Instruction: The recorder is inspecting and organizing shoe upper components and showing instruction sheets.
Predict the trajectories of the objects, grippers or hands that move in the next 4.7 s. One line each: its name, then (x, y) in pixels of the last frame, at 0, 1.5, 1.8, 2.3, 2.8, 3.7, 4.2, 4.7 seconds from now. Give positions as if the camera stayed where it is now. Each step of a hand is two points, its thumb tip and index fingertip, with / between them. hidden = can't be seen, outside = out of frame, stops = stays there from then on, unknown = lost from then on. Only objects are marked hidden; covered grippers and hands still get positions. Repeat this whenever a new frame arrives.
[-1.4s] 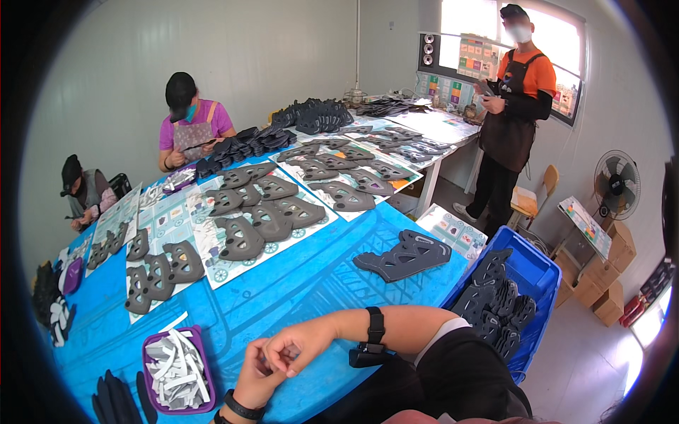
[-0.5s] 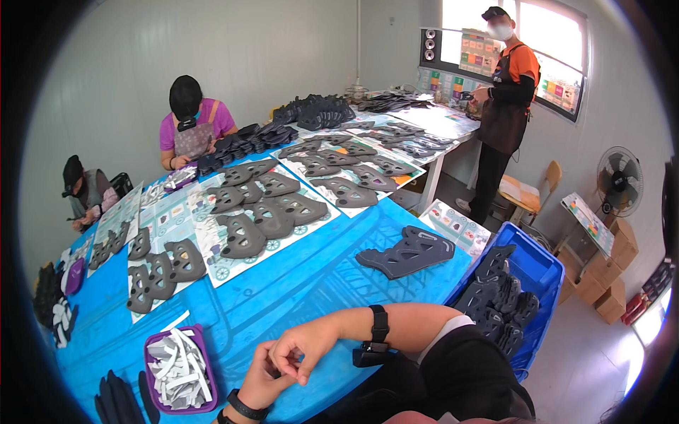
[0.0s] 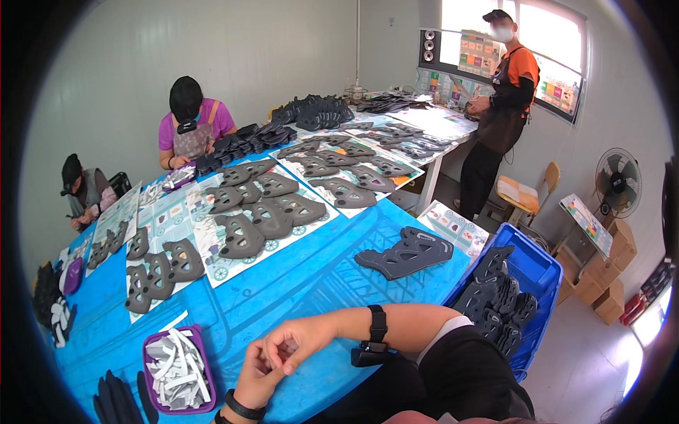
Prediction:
left hand: (290, 366)/(274, 346) (228, 357)/(217, 321) (213, 356)/(215, 319) (282, 359)/(284, 353) (274, 376)/(282, 362) (243, 351)/(221, 321) (214, 348)/(229, 317) (219, 343)/(240, 318)
right hand: (289, 372)/(284, 365) (268, 304)/(260, 259) (268, 306)/(256, 262) (275, 321)/(287, 324) (280, 340)/(286, 333) (269, 312)/(255, 270) (274, 296)/(270, 257) (276, 314)/(256, 266)

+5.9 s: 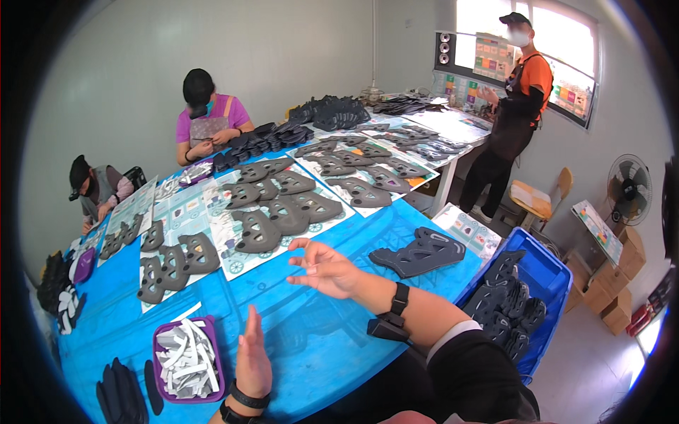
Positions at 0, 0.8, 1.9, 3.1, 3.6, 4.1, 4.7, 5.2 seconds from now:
left hand: (239, 336)/(252, 309) (262, 337)/(281, 338) (297, 363)/(286, 357) (295, 359)/(283, 355) (296, 358)/(284, 353) (295, 360)/(284, 356) (297, 360)/(287, 355) (302, 362)/(292, 357)
right hand: (309, 268)/(316, 266) (301, 286)/(307, 279) (350, 209)/(357, 203) (340, 214)/(355, 174) (330, 221)/(333, 197) (325, 231)/(319, 208) (302, 280)/(298, 278) (303, 300)/(297, 298)

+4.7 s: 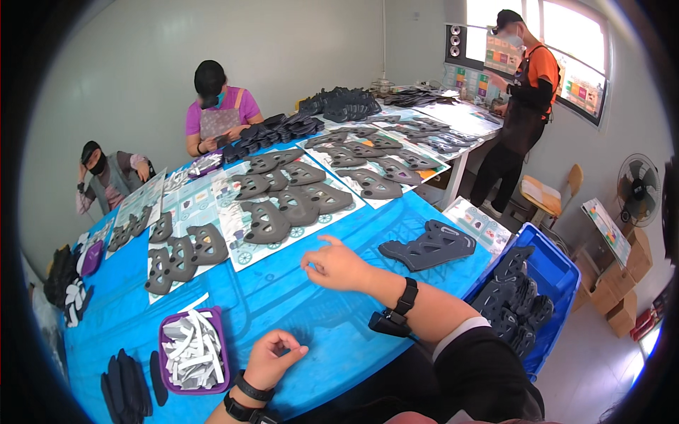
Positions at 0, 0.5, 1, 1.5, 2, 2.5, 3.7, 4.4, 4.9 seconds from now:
picture sheet with train and fruit print: (188, 230) (188, 230) (188, 230) (188, 230) (188, 230) (191, 236) (144, 236) (89, 220) (267, 163)
gray perforated shoe upper: (158, 271) (158, 271) (158, 271) (158, 271) (158, 271) (158, 271) (107, 279) (58, 298) (193, 234)
gray perforated shoe upper: (181, 259) (181, 259) (181, 259) (181, 259) (181, 259) (181, 259) (128, 266) (75, 278) (246, 226)
gray perforated shoe upper: (209, 244) (209, 244) (209, 244) (209, 244) (209, 244) (209, 244) (152, 246) (94, 252) (299, 213)
gray perforated shoe upper: (161, 228) (161, 228) (161, 228) (161, 228) (161, 228) (161, 228) (105, 231) (43, 218) (195, 133)
left hand: (303, 351)/(294, 346) (308, 353)/(298, 348) (312, 353)/(302, 349) (313, 348)/(308, 339) (146, 216)/(137, 208) (154, 301)/(154, 300) (108, 305)/(102, 294) (64, 331)/(57, 316) (185, 271)/(176, 248)
right hand: (310, 271)/(307, 269) (311, 291)/(306, 289) (315, 292)/(311, 289) (320, 290)/(317, 287) (318, 293)/(316, 291) (317, 296)/(316, 295) (318, 293)/(317, 292) (294, 262)/(287, 257) (357, 171)/(349, 160)

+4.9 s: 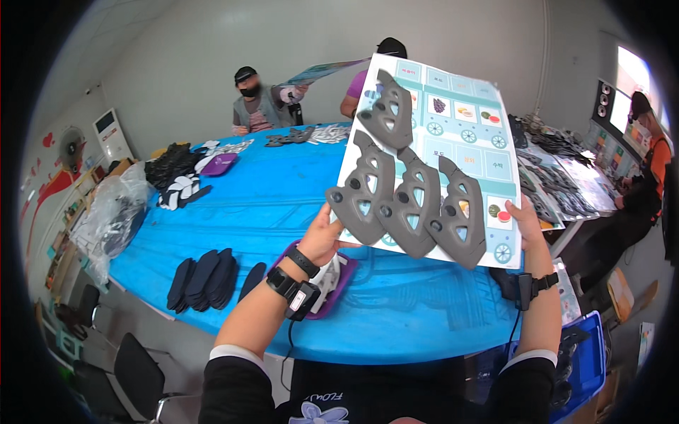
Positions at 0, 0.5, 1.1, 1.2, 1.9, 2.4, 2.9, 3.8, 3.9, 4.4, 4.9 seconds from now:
picture sheet with train and fruit print: (433, 159) (499, 142) (560, 148) (583, 164) (622, 252) (531, 226) (626, 238) (632, 277) hidden hidden hidden
picture sheet with dark smudges: (321, 71) (321, 71) (321, 71) (321, 71) (342, 99) (425, 59) (573, 252) (608, 323) (610, 323) (572, 273) (549, 293)
gray perforated shoe upper: (363, 191) (391, 244) stops
gray perforated shoe upper: (412, 205) (426, 255) stops
gray perforated shoe upper: (459, 214) (466, 262) stops
gray perforated shoe upper: (388, 111) (423, 204) stops
left hand: (346, 216)/(342, 194) (319, 179)/(309, 176) (309, 136)/(301, 152) (307, 128)/(303, 141) (313, 130)/(297, 134) (331, 112)/(315, 97) (518, 248)/(519, 229) (544, 292)/(545, 249) (525, 289)/(529, 243) (320, 260)/(317, 246) (304, 273)/(306, 259)
right hand: (505, 201)/(500, 188) (538, 219)/(542, 208) (578, 213)/(585, 207) (596, 221)/(602, 215) (602, 335)/(608, 326) (553, 298)/(559, 290) (570, 331)/(581, 321) (590, 354)/(605, 355) (591, 347)/(608, 348) (565, 303)/(582, 299) (532, 324)/(541, 328)

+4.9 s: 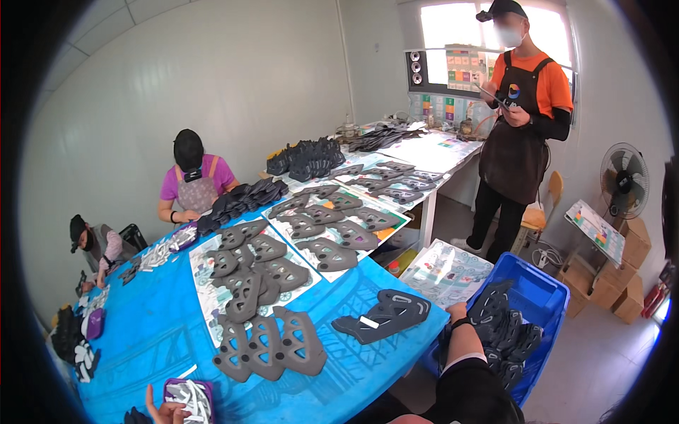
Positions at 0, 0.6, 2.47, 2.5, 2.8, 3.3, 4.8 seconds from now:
gray perforated shoe upper: (233, 349) (233, 349) (231, 346) (232, 346) (236, 345) (239, 345) (245, 384)
gray perforated shoe upper: (265, 348) (265, 348) (265, 348) (265, 348) (265, 348) (268, 345) (276, 384)
gray perforated shoe upper: (301, 342) (301, 342) (301, 342) (301, 342) (301, 342) (296, 336) (317, 377)
left hand: (178, 410)/(173, 398) (191, 411)/(166, 385) (225, 366)/(205, 324) (227, 365)/(208, 324) (240, 366)/(222, 331) (241, 373)/(228, 341) (240, 370)/(245, 369)
right hand: (449, 308)/(462, 304) (440, 314)/(444, 315) (316, 388)/(292, 354) (316, 387)/(292, 354) (315, 377)/(297, 351) (291, 370)/(281, 349) (301, 341)/(306, 330)

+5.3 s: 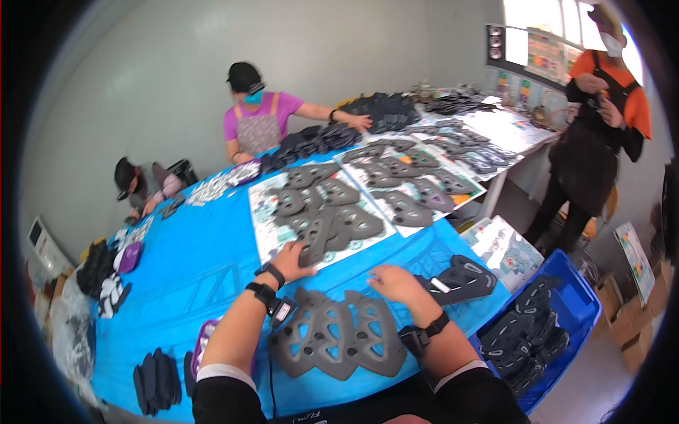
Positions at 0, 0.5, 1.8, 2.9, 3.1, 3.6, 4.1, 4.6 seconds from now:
picture sheet loaded with gray shoe uppers: (318, 212) (318, 212) (247, 244) (189, 273) (188, 273) (175, 277) stops
gray perforated shoe upper: (315, 240) (368, 236) (372, 272) (379, 276) (378, 275) (396, 277) stops
colorful sheet loaded with gray shoe uppers: (410, 182) (410, 182) (410, 182) (410, 182) (410, 182) (329, 208) (254, 235) (254, 235)
left hand: (311, 269)/(302, 241) (321, 259)/(335, 247) (194, 277)/(187, 272) (153, 313)/(144, 311) (164, 292)/(151, 281) (286, 246)/(278, 240) (231, 312)/(226, 307) (220, 324)/(215, 318)
right hand: (369, 280)/(372, 272) (385, 242)/(378, 243) (396, 259)/(401, 243) (403, 263)/(404, 250) (405, 262)/(410, 250) (423, 250)/(430, 239) (422, 253)/(428, 239) (419, 257)/(425, 244)

